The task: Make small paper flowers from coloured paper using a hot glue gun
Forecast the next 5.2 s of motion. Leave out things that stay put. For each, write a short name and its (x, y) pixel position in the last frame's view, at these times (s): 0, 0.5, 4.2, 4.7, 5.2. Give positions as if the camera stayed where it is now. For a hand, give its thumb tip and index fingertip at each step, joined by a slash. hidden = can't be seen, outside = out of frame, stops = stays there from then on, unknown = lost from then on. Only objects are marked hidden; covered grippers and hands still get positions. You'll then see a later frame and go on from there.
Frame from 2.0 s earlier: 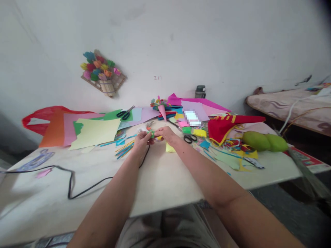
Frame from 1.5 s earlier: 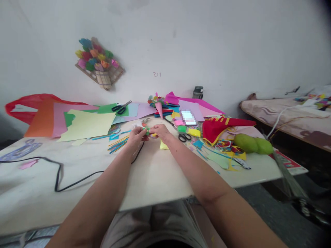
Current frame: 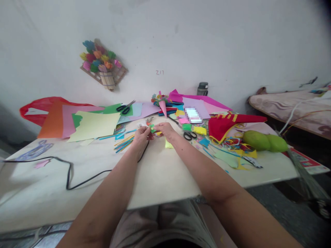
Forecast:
small green paper flower: (152, 128) (153, 128) (148, 132) (144, 130) (145, 129)
left hand: (153, 127)/(151, 131) (153, 126)/(152, 131) (144, 125)/(151, 131) (139, 123)/(149, 127) unknown

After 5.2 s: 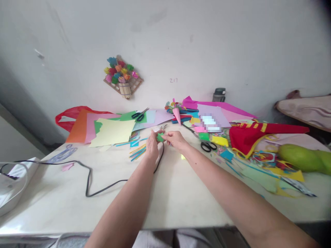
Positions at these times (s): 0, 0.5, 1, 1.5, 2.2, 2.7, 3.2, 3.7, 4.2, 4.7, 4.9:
small green paper flower: (160, 137) (160, 136) (163, 137) (164, 137) (167, 137) stops
right hand: (161, 136)/(164, 140) (164, 137)/(161, 135) (167, 137)/(163, 135) (167, 135)/(169, 138) (166, 134)/(170, 139) (167, 135)/(169, 139) (168, 132)/(168, 138) (166, 136)/(171, 139) (167, 137)/(170, 140) (167, 136)/(169, 139) (168, 133)/(169, 137)

